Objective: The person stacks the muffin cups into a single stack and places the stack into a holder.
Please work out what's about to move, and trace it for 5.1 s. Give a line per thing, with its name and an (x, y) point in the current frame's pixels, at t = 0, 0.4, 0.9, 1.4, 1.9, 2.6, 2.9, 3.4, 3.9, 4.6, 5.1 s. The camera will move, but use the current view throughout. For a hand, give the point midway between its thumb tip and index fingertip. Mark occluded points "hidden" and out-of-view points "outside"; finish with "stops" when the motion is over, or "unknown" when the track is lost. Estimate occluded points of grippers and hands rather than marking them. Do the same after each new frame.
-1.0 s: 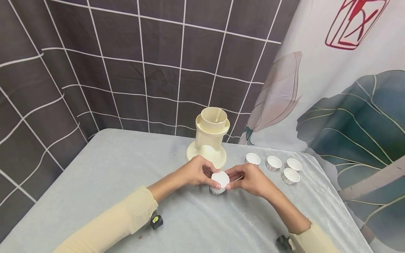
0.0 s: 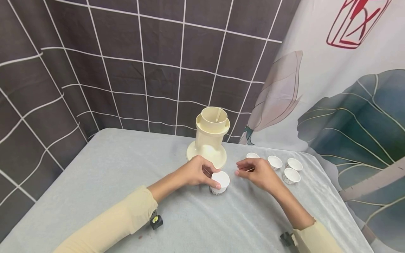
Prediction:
white paper muffin cup: (252, 156) (252, 156) (252, 156) (252, 156) (253, 159) (252, 159) (252, 159) (252, 160) (250, 161) (241, 164) (237, 166)
right hand: (240, 170) (242, 167) (247, 164) (251, 161) (253, 157) (253, 156) (253, 156) (253, 159) (250, 160) (241, 164) (238, 166)

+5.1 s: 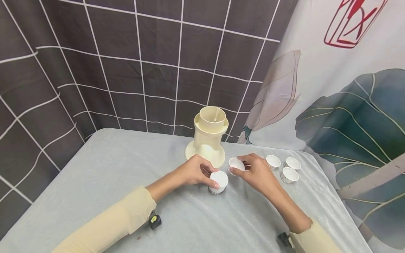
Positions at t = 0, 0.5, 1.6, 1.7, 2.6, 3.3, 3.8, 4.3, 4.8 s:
white paper muffin cup: (236, 165) (233, 166) (224, 171) (224, 172) (220, 177) stops
right hand: (236, 165) (234, 166) (224, 172) (224, 172) (222, 179) (223, 181) stops

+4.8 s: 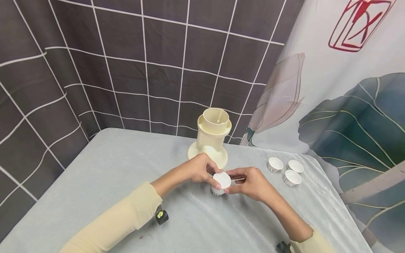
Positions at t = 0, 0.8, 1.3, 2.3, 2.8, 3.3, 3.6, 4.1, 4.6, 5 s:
right hand: (227, 184) (239, 179) (245, 174) (258, 166) (263, 162) (269, 161) (272, 161) (277, 160) stops

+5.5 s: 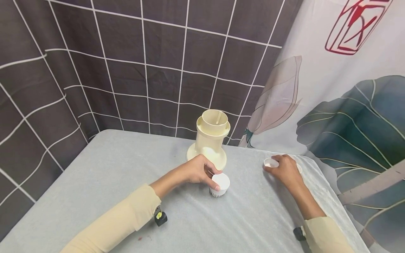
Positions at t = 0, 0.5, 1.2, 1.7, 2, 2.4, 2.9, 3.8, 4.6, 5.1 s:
white paper muffin cup: (271, 164) (266, 164) (254, 168) (246, 169) (243, 169) (239, 168) (233, 169) (225, 175) (223, 178) (221, 180)
right hand: (272, 164) (267, 164) (255, 167) (246, 168) (242, 168) (238, 167) (233, 169) (224, 176) (223, 179) (223, 181)

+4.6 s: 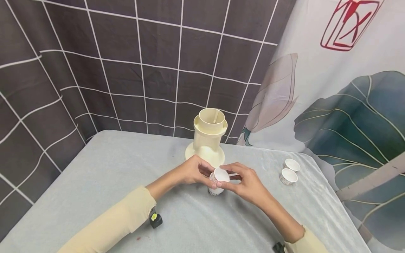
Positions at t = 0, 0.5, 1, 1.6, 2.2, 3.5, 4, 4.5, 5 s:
right hand: (221, 178) (221, 180) (221, 181) (222, 182) (221, 182) (257, 166) (289, 172) (292, 177) (289, 176)

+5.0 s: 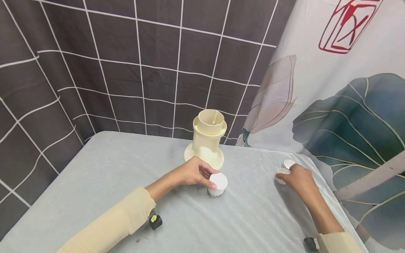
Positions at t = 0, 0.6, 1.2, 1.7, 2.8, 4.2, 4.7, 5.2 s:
white paper muffin cup: (282, 176) (264, 171) (243, 172) (230, 171) (220, 180) stops
right hand: (287, 177) (266, 171) (243, 171) (230, 171) (219, 180) (266, 158) (290, 161) (292, 165)

